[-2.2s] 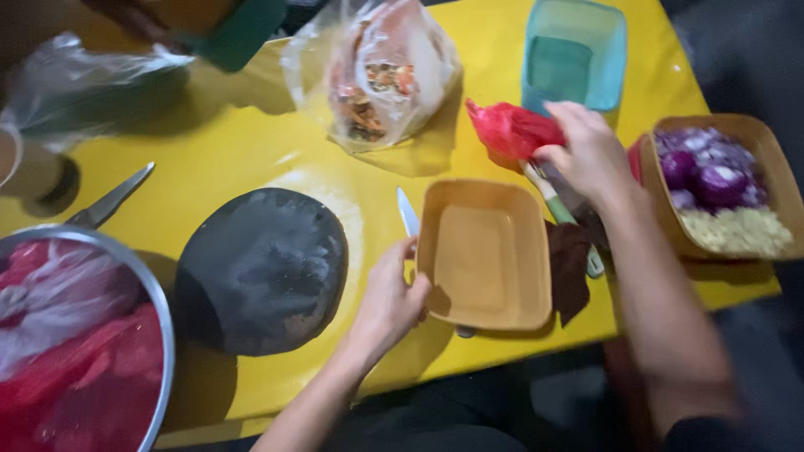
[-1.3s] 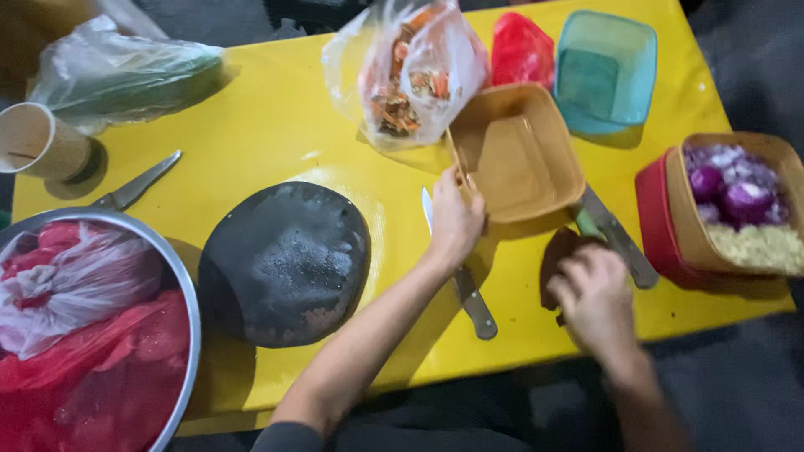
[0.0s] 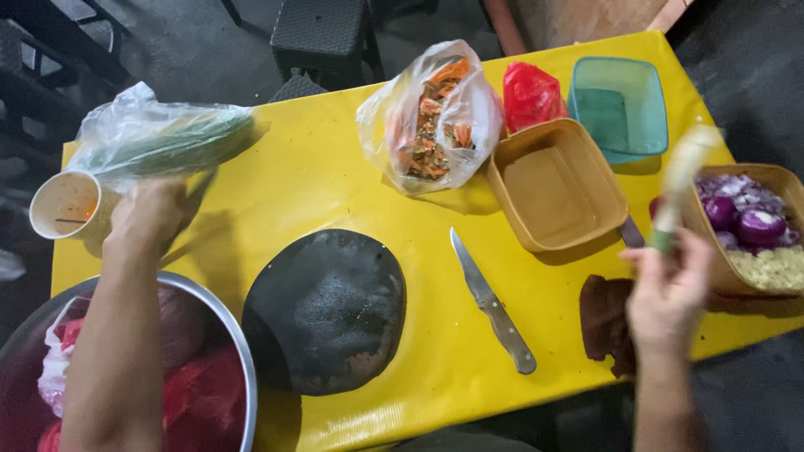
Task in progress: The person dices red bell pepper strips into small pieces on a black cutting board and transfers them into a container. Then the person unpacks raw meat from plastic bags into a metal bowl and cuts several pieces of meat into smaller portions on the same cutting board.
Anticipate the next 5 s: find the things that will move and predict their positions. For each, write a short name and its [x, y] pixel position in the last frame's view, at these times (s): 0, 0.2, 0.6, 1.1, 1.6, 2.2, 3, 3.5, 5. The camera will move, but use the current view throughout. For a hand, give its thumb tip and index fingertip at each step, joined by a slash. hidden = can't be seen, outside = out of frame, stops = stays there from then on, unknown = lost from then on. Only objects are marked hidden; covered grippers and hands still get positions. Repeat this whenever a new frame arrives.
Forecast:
green-handled peeler: [676, 195] [539, 199] [637, 240] [619, 239] [619, 239] hidden hidden hidden hidden
dark-handled kitchen knife: [195, 198] [355, 166] [679, 190] [639, 275] [639, 275] hidden hidden hidden hidden
wooden-handled kitchen knife: [490, 301] [490, 301] [490, 301] [490, 301] [455, 295] [312, 390] outside outside [282, 373]
large metal bowl: [138, 370] [138, 370] [138, 370] [138, 370] outside outside stops
white and red plastic meat bag: [65, 352] [65, 352] [65, 352] [65, 352] [65, 352] [65, 352] outside outside [39, 448]
left hand: [198, 196]/[189, 195] [348, 172]/[341, 163] [610, 249]/[601, 236] [422, 377]/[415, 355] outside outside outside outside outside
right hand: [645, 249]/[666, 230] [549, 252]/[568, 223] [652, 280]/[676, 271] [527, 303]/[545, 286] [467, 323]/[480, 299] [339, 395]/[331, 363] outside/[150, 424] outside [336, 392]/[317, 345]

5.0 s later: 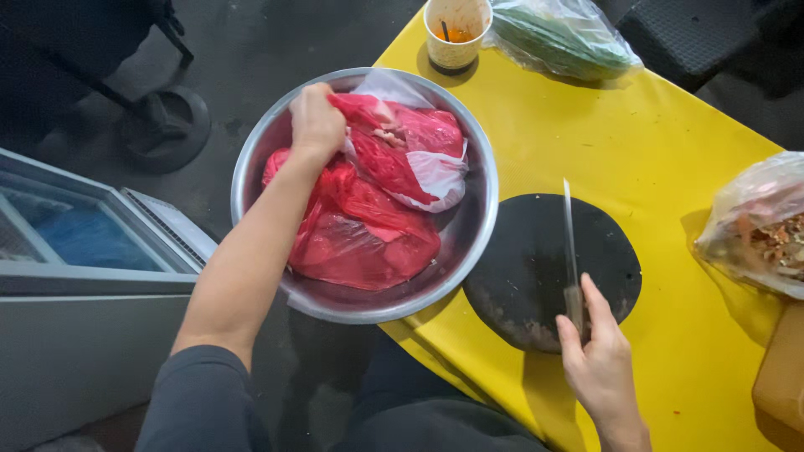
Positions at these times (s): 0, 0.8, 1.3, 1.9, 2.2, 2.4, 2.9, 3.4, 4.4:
wooden-handled kitchen knife: [573, 270] [478, 156] [438, 215] [559, 229] [549, 224] [564, 232] [576, 258] [550, 269] [388, 213]
white and red plastic meat bag: [402, 144] [417, 119] [386, 102] [420, 115] [416, 137] [410, 95] [303, 91] [306, 112] hidden
left hand: [334, 107]/[341, 98] [409, 97]/[401, 105] [359, 90]/[343, 79] [421, 52]/[417, 64] [377, 109]/[376, 95] [390, 50]/[391, 55] [277, 58]/[276, 63] [295, 128]/[289, 111] unknown
right hand: [561, 320]/[584, 277] [478, 197]/[485, 139] [467, 279]/[462, 231] [565, 277]/[569, 222] [560, 273]/[560, 220] [575, 275]/[579, 222] [586, 304]/[587, 248] [559, 317]/[561, 260] [405, 244]/[389, 198]

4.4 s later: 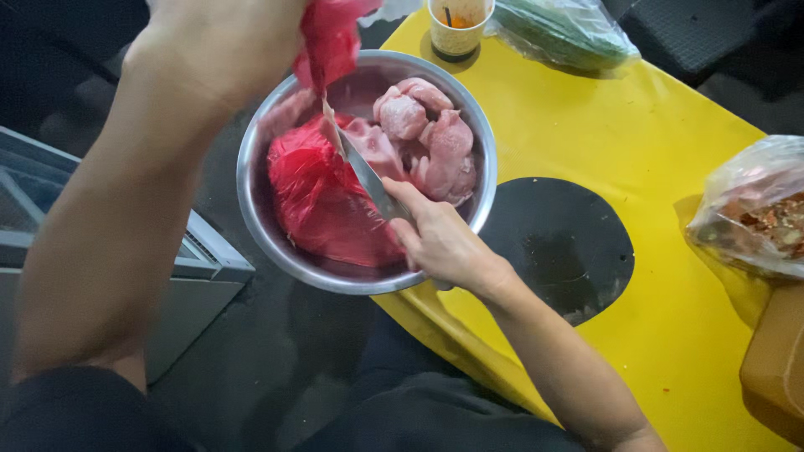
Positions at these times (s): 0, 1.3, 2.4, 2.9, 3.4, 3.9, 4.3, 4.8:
small red plastic bag: hidden hidden outside outside outside [603, 89] [552, 77] [552, 77]
wooden-handled kitchen knife: [377, 191] [508, 235] [608, 320] [608, 320] [608, 320] [608, 320] [608, 320] [569, 269]
white and red plastic meat bag: hidden [304, 66] outside outside hidden hidden hidden hidden
clear bag of vegetable scraps: [751, 207] [751, 207] outside outside outside [800, 179] hidden hidden
right hand: [395, 223]/[379, 180] [522, 299]/[525, 248] outside outside outside [663, 65]/[668, 46] [508, 227]/[510, 214] [553, 324]/[590, 282]

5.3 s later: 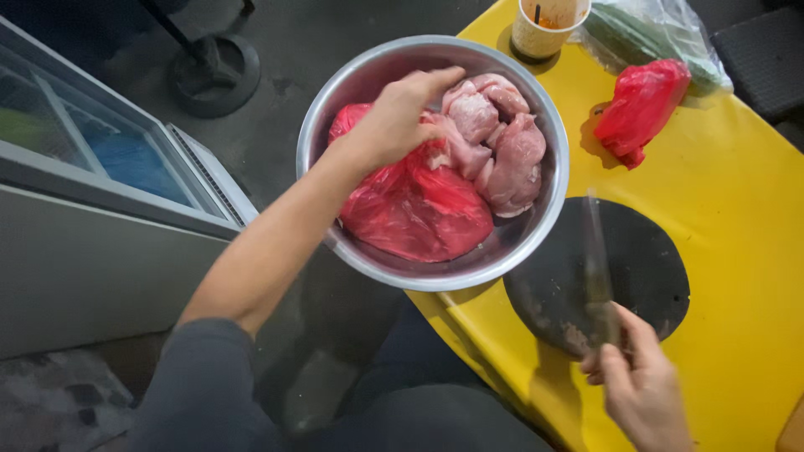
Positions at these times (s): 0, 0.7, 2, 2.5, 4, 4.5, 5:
wooden-handled kitchen knife: [599, 289] [481, 214] [601, 268] [587, 262] [597, 270] [623, 297] outside
large red plastic meat bag: [408, 201] [411, 186] [402, 131] [425, 155] [317, 73] [440, 141] [508, 135]
left hand: [439, 126]/[450, 73] [423, 147]/[420, 132] outside [387, 158]/[390, 128] [307, 53]/[304, 26] [396, 125]/[382, 63] [503, 149]/[498, 126]
right hand: [608, 348]/[609, 310] [491, 264]/[493, 217] [615, 318]/[615, 259] [592, 308]/[597, 254] [607, 321]/[611, 265] [629, 345]/[642, 290] outside

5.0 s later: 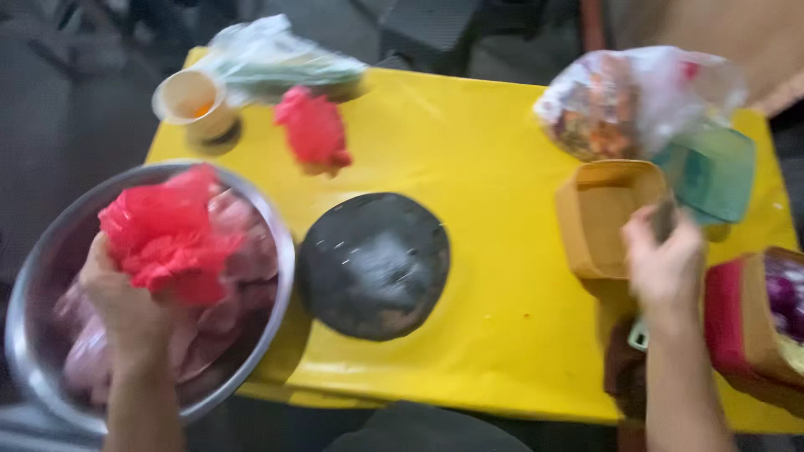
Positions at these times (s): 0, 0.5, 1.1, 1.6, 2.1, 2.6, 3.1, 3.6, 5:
wooden-handled kitchen knife: [662, 220] [779, 185] outside outside [470, 224] [387, 249] [381, 243] [399, 227] [421, 204]
large red plastic meat bag: [170, 236] [797, 107] [686, 131] [744, 122] hidden hidden hidden hidden hidden
clear bag of vegetable scraps: [628, 103] [612, 126] [713, 108] [720, 145] hidden hidden hidden hidden hidden
large slab of raw meat: [136, 326] [136, 326] [136, 326] [136, 326] [136, 326] [124, 232] [181, 241] [181, 241] [165, 243]
flat piece of raw meat: [72, 356] [72, 356] [72, 356] [72, 356] [72, 356] [72, 356] [114, 315] [99, 356] [62, 337]
left hand: [172, 251]/[157, 234] [709, 103]/[724, 98] [656, 133]/[655, 135] [721, 138]/[736, 123] [250, 284]/[208, 225] [107, 256]/[80, 230] [215, 319]/[214, 311] [137, 328]/[121, 287] [145, 247]/[138, 243]
right hand: [633, 225]/[641, 221] outside outside outside [462, 290]/[460, 271] [395, 292]/[390, 277] [396, 300]/[391, 285] [400, 284]/[395, 269] [418, 257]/[416, 232]

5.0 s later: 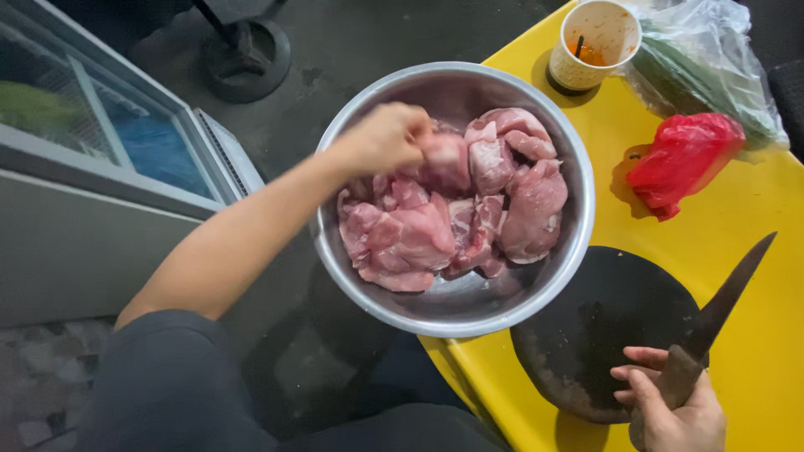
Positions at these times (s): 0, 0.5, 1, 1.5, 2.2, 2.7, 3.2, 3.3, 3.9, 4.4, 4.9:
wooden-handled kitchen knife: [701, 333] [701, 322] [694, 327] [693, 310] [676, 311] [676, 320] [712, 359] [708, 366] [712, 398] outside outside
fat-edged piece of raw meat: [474, 232] [474, 232] [474, 232] [474, 232] [474, 232] [474, 232] [474, 232] [483, 239] [470, 277] [446, 247] [620, 336]
large slab of raw meat: [437, 161] [443, 110] [427, 237] [427, 237] [427, 237] [430, 231] [409, 154] stops
dark red piece of raw meat: hidden hidden [416, 168] [395, 121] [443, 106] stops
left hand: [420, 151]/[418, 144] [423, 68]/[424, 67] [424, 179]/[430, 148] [374, 141]/[380, 101] [370, 201]/[392, 190] [465, 259]/[480, 235] [447, 228]/[450, 196] [450, 259]/[469, 202] [448, 282]/[458, 258] [445, 274]/[436, 211] [647, 334]/[629, 299]
right hand: [637, 372]/[658, 347] [633, 369]/[643, 348] [631, 376]/[645, 355] [629, 357]/[641, 339] [618, 364]/[630, 346] [619, 373]/[630, 353] [638, 400]/[652, 383] [635, 404]/[647, 386] [636, 430]/[647, 415] outside outside

